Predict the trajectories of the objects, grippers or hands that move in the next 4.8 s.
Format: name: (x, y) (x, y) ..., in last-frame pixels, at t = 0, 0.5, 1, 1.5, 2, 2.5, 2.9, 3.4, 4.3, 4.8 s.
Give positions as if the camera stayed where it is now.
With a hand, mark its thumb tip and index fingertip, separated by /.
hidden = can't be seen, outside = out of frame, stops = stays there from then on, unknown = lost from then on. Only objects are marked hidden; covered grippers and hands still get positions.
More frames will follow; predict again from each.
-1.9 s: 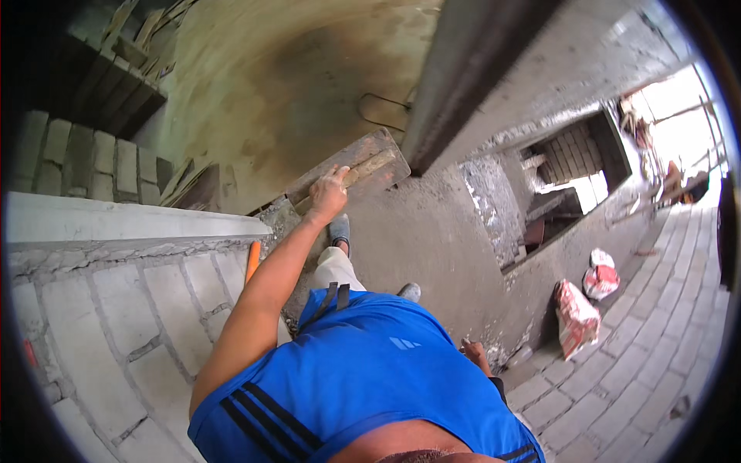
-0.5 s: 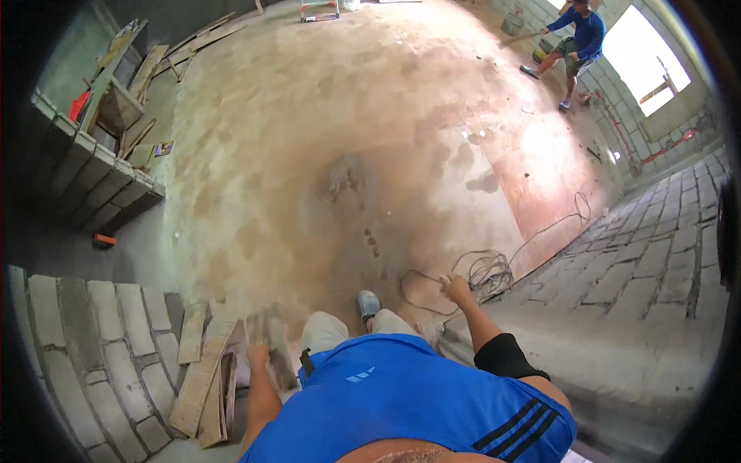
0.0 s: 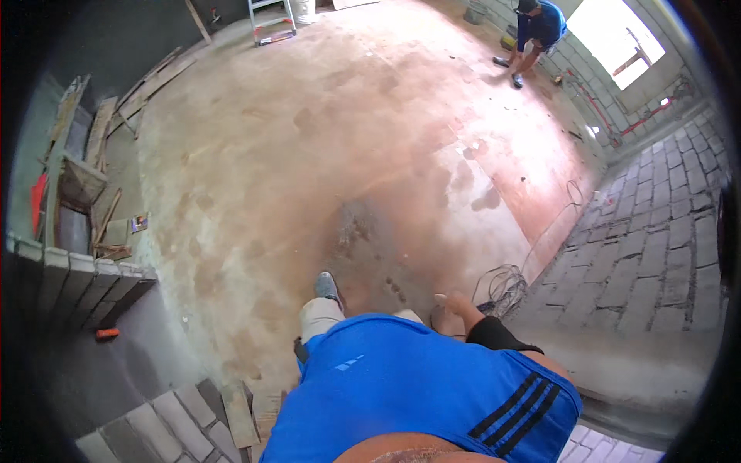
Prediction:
steel plastering trowel: (269, 345) (215, 237) (236, 145) (260, 85) (293, 52) (332, 9) (355, 7) outside outside (484, 7)
left hand: (299, 385)/(296, 382) (212, 244)/(204, 239) (234, 164)/(229, 164) (257, 92)/(254, 94) (291, 53)/(289, 54) (330, 13)/(326, 14) (353, 8)/(349, 10) outside outside (482, 5)/(482, 5)
right hand: (438, 296)/(448, 301) (385, 201)/(393, 203) (392, 138)/(394, 147) (398, 90)/(399, 98) (397, 68)/(397, 75) (419, 30)/(420, 36) (435, 22)/(436, 27) (441, 14)/(440, 18) (497, 19)/(496, 22) (508, 17)/(507, 19)

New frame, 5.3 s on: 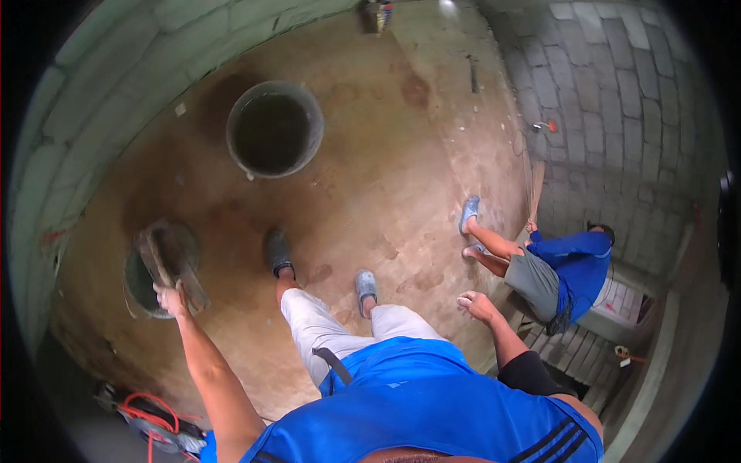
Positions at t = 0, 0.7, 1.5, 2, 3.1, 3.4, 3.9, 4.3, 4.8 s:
claw hammer: (472, 72) (472, 72) (472, 72) (472, 72) (468, 74) (494, 68) (532, 86) (540, 89) (496, 77)
left hand: (177, 282)/(154, 284) (297, 191)/(273, 182) outside outside unknown
right hand: (461, 300)/(460, 300) (476, 231)/(472, 233) (520, 160)/(516, 163) (504, 89)/(502, 92) (461, 79)/(462, 83) (478, 72)/(478, 76) (515, 98)/(519, 102) (525, 105)/(527, 110) (480, 103)/(483, 108)

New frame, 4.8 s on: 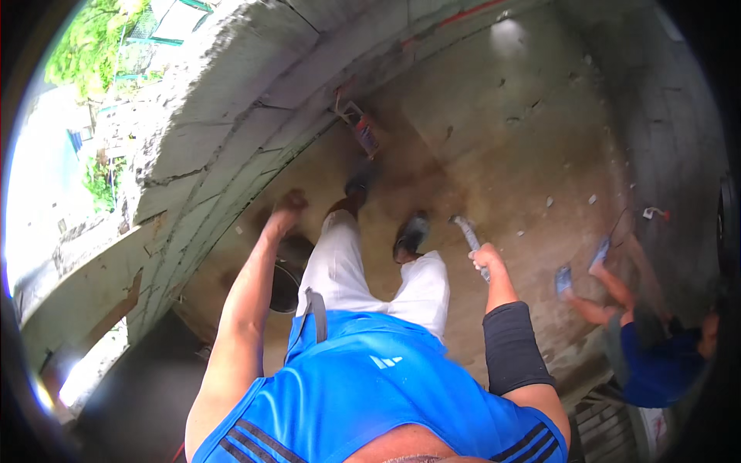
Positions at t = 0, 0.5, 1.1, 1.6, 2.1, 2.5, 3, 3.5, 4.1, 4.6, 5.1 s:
claw hammer: (474, 243) (462, 218) (457, 199) stops
gold and purple plastic bag: (366, 135) (366, 135) (351, 144) (346, 138) (346, 144) (339, 150) (337, 153) (346, 141) (337, 144) (334, 140) (326, 134)
left hand: (311, 207)/(312, 199) (357, 132)/(352, 127) (329, 125)/(328, 122) (338, 115)/(340, 115) (338, 120)/(333, 118) (358, 121)/(356, 112) (361, 125)/(362, 122) (345, 127)/(338, 115) (334, 118)/(340, 120) (333, 115)/(341, 116) (331, 139)/(321, 123)
right hand: (472, 257)/(477, 261) (447, 253)/(461, 249) (383, 136)/(373, 141) (361, 138)/(357, 141) (356, 135)/(354, 141) (352, 143)/(353, 142) (360, 134)/(360, 139) (353, 122)/(354, 122) (350, 123)/(351, 124) (347, 129)/(346, 127) (345, 135)/(348, 132)

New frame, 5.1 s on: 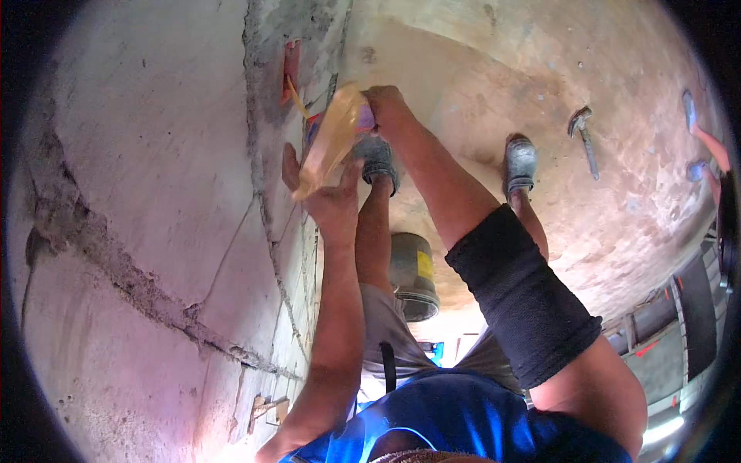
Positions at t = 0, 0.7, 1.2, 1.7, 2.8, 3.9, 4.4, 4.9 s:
gold and purple plastic bag: (336, 137) (307, 128) (305, 140) (335, 143) (355, 112) (360, 136) (358, 123) (367, 129)
left hand: (349, 159)/(314, 148) (314, 143)/(295, 126) (308, 165)/(304, 137) (386, 220)/(381, 199) (355, 101)/(340, 100) (354, 97)/(351, 90) (366, 104)/(359, 96) (362, 99)/(357, 98)
right hand: (363, 119)/(363, 109) (362, 94)/(360, 90) (337, 104)/(331, 98) (351, 98)/(341, 89) (361, 105)/(368, 104) (374, 99)/(376, 93) (373, 97)/(374, 112) (367, 96)/(364, 91)

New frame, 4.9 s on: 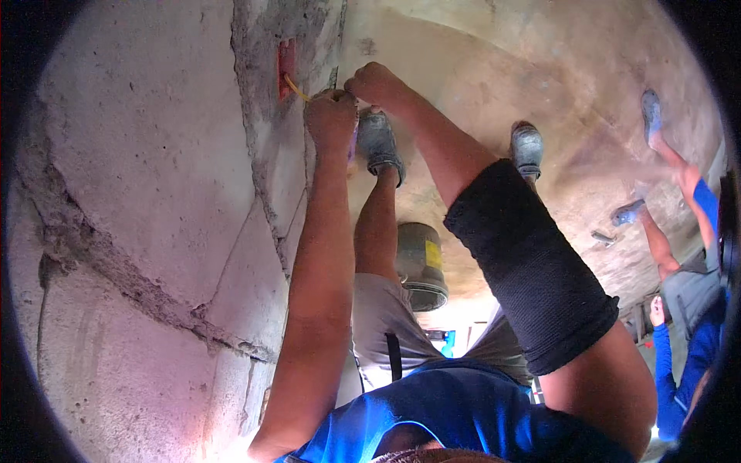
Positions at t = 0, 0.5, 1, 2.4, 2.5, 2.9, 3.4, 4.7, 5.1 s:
gold and purple plastic bag: (350, 133) (351, 129) (358, 113) (362, 114) (362, 114) hidden hidden hidden hidden
left hand: (347, 101)/(342, 100) (310, 165)/(299, 153) (349, 226)/(340, 217) (336, 243)/(333, 232) (345, 245)/(342, 234) (524, 238)/(511, 237) (629, 204)/(627, 197) (624, 300)/(623, 298) (610, 309)/(611, 307)
right hand: (353, 97)/(351, 92) (350, 83)/(350, 86) (345, 79)/(339, 66) (547, 321)/(543, 316) (552, 321)/(547, 315) (564, 332)/(560, 326) (564, 342)/(558, 335) (538, 364)/(539, 359) (535, 354)/(529, 352)

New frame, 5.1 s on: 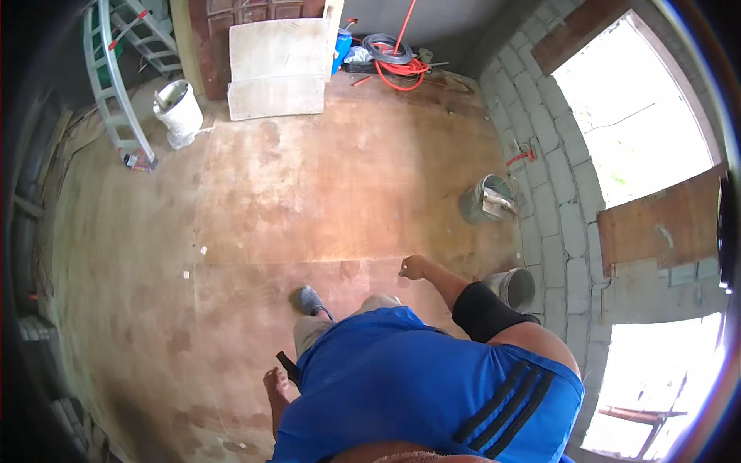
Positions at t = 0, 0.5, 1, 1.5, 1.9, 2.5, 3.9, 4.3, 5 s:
left hand: (275, 367)/(277, 369) (213, 322)/(218, 326) (192, 227)/(193, 231) (249, 118)/(247, 121) (306, 69)/(303, 71) (285, 156)/(284, 167) (178, 208)/(181, 209) (129, 231)/(132, 231) (73, 230)/(74, 232)
right hand: (396, 270)/(403, 266) (362, 249)/(370, 251) (325, 154)/(325, 153) (381, 150)/(378, 157) (393, 149)/(396, 155) (416, 79)/(417, 84) (158, 103)/(161, 104) (146, 113)/(152, 111) (89, 143)/(92, 141)

